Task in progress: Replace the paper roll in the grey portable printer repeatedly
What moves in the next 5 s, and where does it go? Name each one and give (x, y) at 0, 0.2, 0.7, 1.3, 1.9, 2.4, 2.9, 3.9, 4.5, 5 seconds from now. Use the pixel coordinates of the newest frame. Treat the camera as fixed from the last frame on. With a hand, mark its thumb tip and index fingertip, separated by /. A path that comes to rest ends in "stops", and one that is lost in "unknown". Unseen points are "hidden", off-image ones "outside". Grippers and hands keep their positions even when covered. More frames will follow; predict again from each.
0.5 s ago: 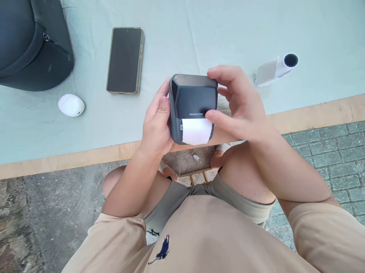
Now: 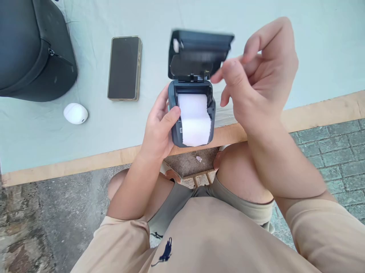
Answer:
white paper roll with narrow core: (193, 111) (193, 112) (203, 113) (258, 85) (232, 89) stops
thin paper roll with wide black core: (276, 69) (276, 69) (276, 69) (276, 69) (278, 64) (280, 61) (269, 70) (197, 119) (194, 141) (192, 140)
left hand: (176, 100)/(181, 81) (177, 104)/(180, 84) (182, 102)/(187, 87) (182, 100)/(189, 84) (182, 100)/(189, 85) (184, 101)/(191, 85) (181, 102)/(188, 85) (197, 129)/(183, 87) (190, 127)/(184, 91) (177, 105)/(188, 96)
right hand: (223, 64)/(233, 72) (201, 98)/(198, 97) (206, 119)/(211, 101) (240, 95)/(254, 71) (247, 94)/(259, 62) (268, 79)/(291, 29) (248, 91)/(240, 48) (227, 91)/(239, 32) (205, 120)/(203, 87) (202, 119)/(198, 87)

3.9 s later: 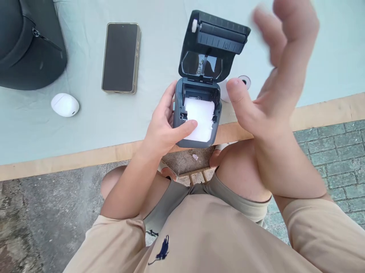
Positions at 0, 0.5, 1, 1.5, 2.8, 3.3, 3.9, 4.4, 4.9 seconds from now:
grey portable printer: (197, 112) (197, 113) (194, 113) (195, 112) (192, 118) (197, 112) stops
white paper roll with narrow core: (240, 85) (240, 85) (240, 85) (240, 85) (240, 85) (240, 85) (240, 85) (269, 65) (201, 97)
thin paper roll with wide black core: (199, 115) (196, 137) (195, 137) (192, 139) (206, 114) (234, 97) (277, 73) stops
left hand: (199, 125)/(185, 82) (192, 123)/(186, 86) (180, 98)/(190, 90) (168, 97)/(182, 79) (180, 102)/(189, 85) (181, 97)/(190, 81) (180, 98)/(188, 80) (180, 97)/(190, 82) (181, 101)/(184, 84)
right hand: (234, 86)/(253, 20) (208, 116)/(207, 82) (204, 115)/(201, 81) (200, 129)/(199, 82) (217, 107)/(214, 87) unknown

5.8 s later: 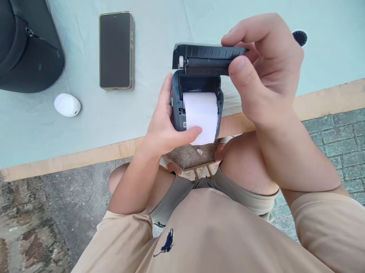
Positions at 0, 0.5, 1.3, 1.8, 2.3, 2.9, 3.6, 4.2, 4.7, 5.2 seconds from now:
white paper roll with narrow core: (201, 111) (200, 118) (198, 131) (199, 129) (196, 129) (196, 100) (317, 25) (241, 70) stops
thin paper roll with wide black core: (299, 39) (299, 39) (299, 39) (299, 39) (299, 39) (299, 39) (299, 39) (299, 39) (289, 42) hidden
right hand: (233, 65)/(220, 52) (211, 117)/(206, 103) (203, 114)/(192, 75) (211, 97)/(195, 71) (203, 120)/(190, 69) (211, 73)/(211, 76) (294, 36)/(276, 17) (231, 91)/(241, 57) (262, 62)/(288, 10) unknown

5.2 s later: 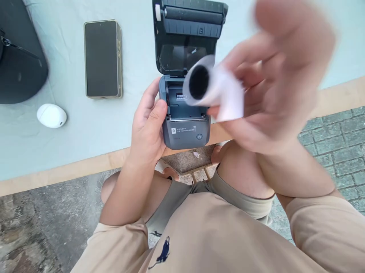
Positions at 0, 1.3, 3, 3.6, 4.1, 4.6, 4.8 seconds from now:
grey portable printer: (185, 112) (182, 114) (181, 105) (167, 107) (171, 108) (173, 106) (167, 103)
thin paper roll with wide black core: hidden (178, 116) (181, 141) (166, 140) (169, 111) hidden (289, 41)
left hand: (158, 99)/(166, 79) (179, 121)/(164, 83) (137, 103)/(169, 86) (133, 95)/(160, 91) (137, 93)/(161, 97) (134, 92)/(165, 92) (128, 85)/(163, 85)

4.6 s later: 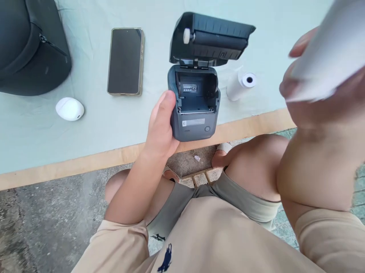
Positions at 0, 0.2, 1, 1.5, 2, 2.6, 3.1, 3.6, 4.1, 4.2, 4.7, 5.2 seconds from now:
grey portable printer: (194, 103) (190, 100) (190, 98) (194, 98) (196, 102) (191, 101) (193, 106) (195, 110) (195, 110) (195, 110) (195, 109) (200, 108)
white paper roll with narrow core: (241, 85) (241, 85) (238, 81) (217, 127) (230, 93) (247, 50) (204, 93) (204, 100) (203, 95) (202, 95) (201, 95) (205, 94)
thin paper roll with wide black core: hidden (298, 52) (278, 58) stops
left hand: (162, 88)/(188, 90) (160, 81)/(189, 83) (159, 79)/(188, 82) (164, 81)/(192, 85) (167, 81)/(196, 84) (160, 81)/(191, 82) (164, 81)/(198, 86) (180, 94)/(195, 95) (175, 96)/(193, 91) (175, 97)/(192, 91) (176, 94)/(193, 91) (189, 91)/(195, 90)
right hand: (313, 51)/(298, 37) (282, 56)/(287, 49) (229, 96)/(233, 68) (223, 137)/(205, 125) unknown

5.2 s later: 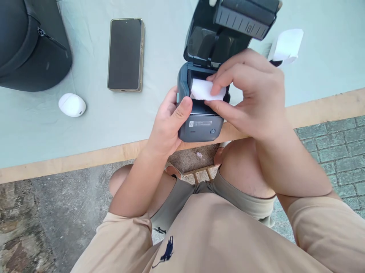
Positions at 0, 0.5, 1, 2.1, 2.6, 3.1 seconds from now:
grey portable printer: (202, 105) (195, 100) (200, 99) (202, 97) (205, 101) (205, 99)
white paper roll with narrow core: (208, 89) (198, 103) (203, 108) (205, 124) (204, 131) (204, 130)
left hand: (190, 87)/(197, 85) (197, 106)/(188, 86) (204, 116)/(192, 83) (200, 132)/(180, 73) (199, 100)/(196, 82) unknown
right hand: (211, 97)/(215, 96) (209, 113)/(212, 99) unknown

